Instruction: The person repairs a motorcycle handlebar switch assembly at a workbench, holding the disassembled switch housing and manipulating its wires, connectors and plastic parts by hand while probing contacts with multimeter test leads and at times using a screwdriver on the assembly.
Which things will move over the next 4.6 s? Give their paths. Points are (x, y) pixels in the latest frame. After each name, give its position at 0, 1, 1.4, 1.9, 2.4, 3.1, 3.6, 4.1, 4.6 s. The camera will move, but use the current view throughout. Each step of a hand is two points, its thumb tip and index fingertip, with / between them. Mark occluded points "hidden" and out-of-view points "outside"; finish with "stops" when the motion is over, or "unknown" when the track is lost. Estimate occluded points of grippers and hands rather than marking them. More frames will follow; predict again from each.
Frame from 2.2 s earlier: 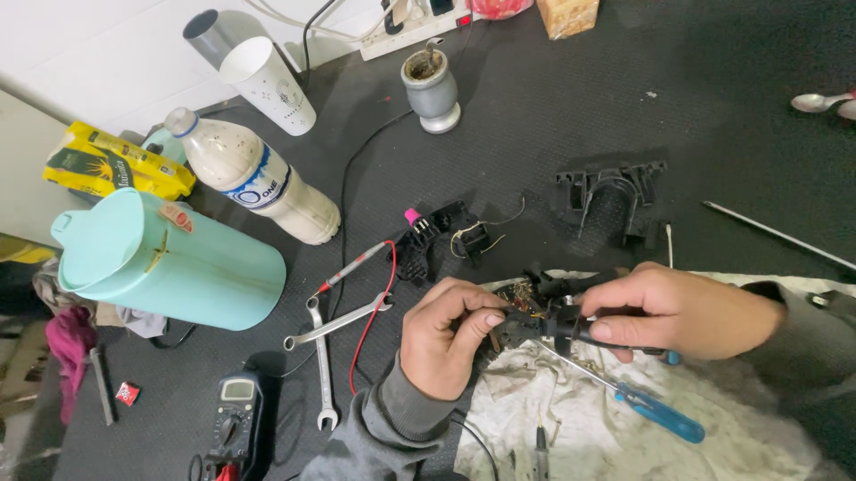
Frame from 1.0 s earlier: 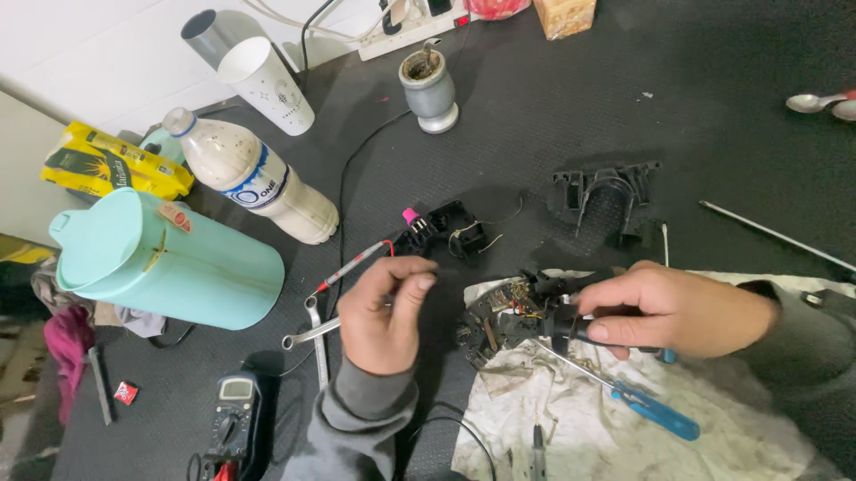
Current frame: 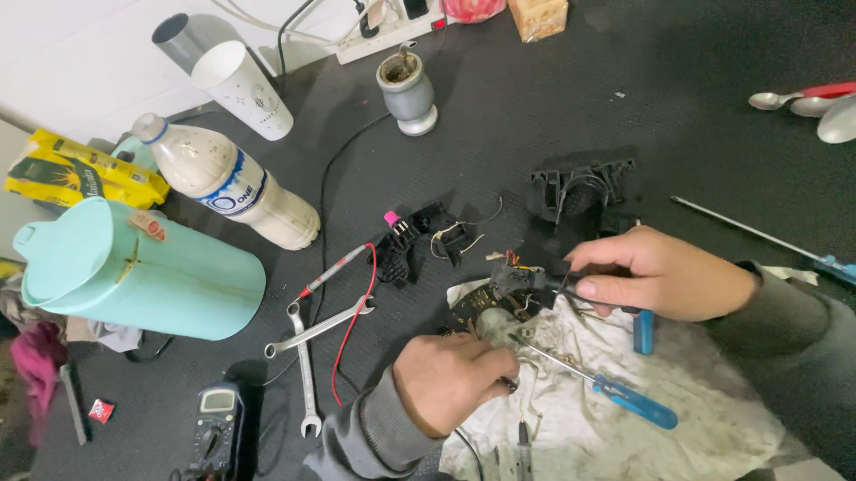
black switch assembly with lever and coloured wires: (535, 289) (533, 295) (531, 297) (521, 300) (515, 309) (509, 311) (511, 313) (511, 306) (518, 297)
left hand: (509, 394)/(504, 375) (477, 319)/(466, 301) (475, 315)/(468, 296) (474, 310)/(467, 293) (470, 303)/(456, 289) (466, 303)/(461, 291) (468, 306)/(464, 298) (467, 309)/(462, 298) (454, 301)/(444, 282)
right hand: (582, 292)/(565, 289) (575, 315)/(554, 294) (571, 317)/(560, 310) (548, 340)/(535, 297) (551, 381)/(527, 312) (553, 382)/(528, 313) (550, 377)/(526, 312) (561, 365)/(527, 307) (564, 347)/(525, 288)

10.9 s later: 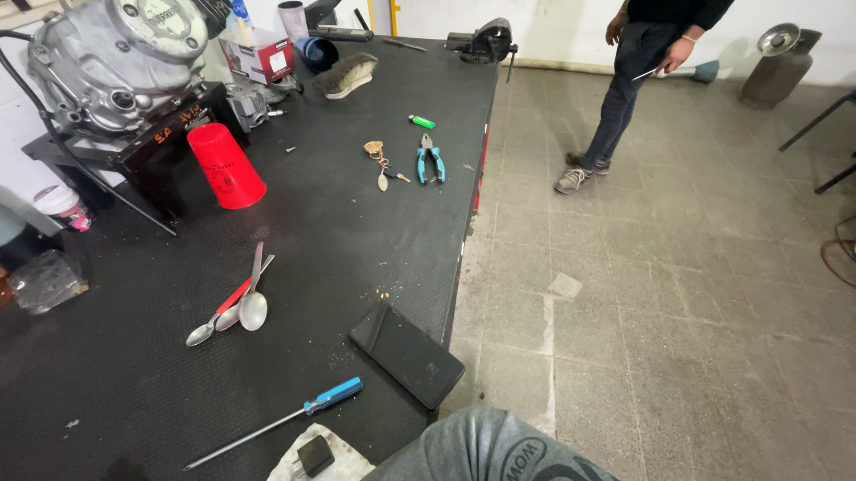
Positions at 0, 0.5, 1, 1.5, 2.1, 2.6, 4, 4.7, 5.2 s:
right hand: (240, 478)/(238, 467) (217, 413)/(216, 404) outside outside outside outside outside outside outside

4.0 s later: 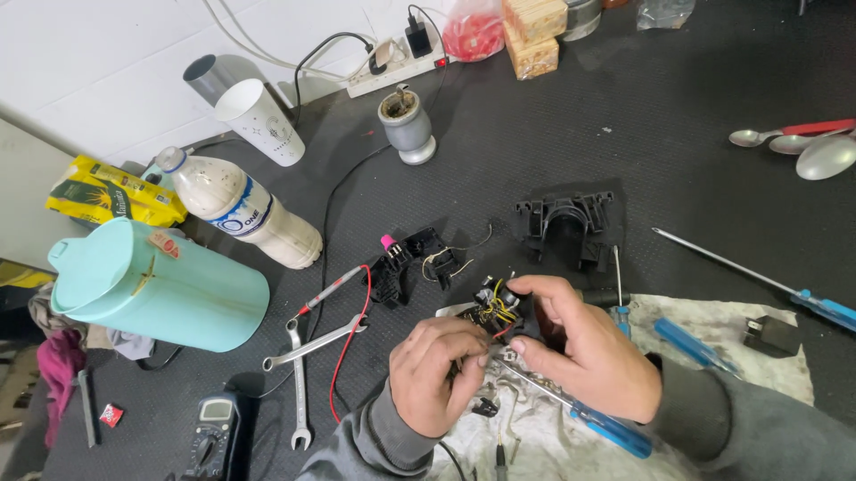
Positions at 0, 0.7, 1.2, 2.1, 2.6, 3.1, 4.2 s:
left hand: (482, 354)/(475, 348) (484, 352)/(480, 341) (491, 360)/(486, 349) (494, 359)/(480, 337) (483, 355)/(480, 342) (490, 359)/(487, 351) (500, 373)/(482, 335)
right hand: (516, 349)/(514, 286) (510, 359)/(516, 297) (513, 356)/(514, 311) (516, 352)/(513, 335) (511, 360)/(497, 332) (512, 361)/(510, 351) (519, 351)/(515, 341)

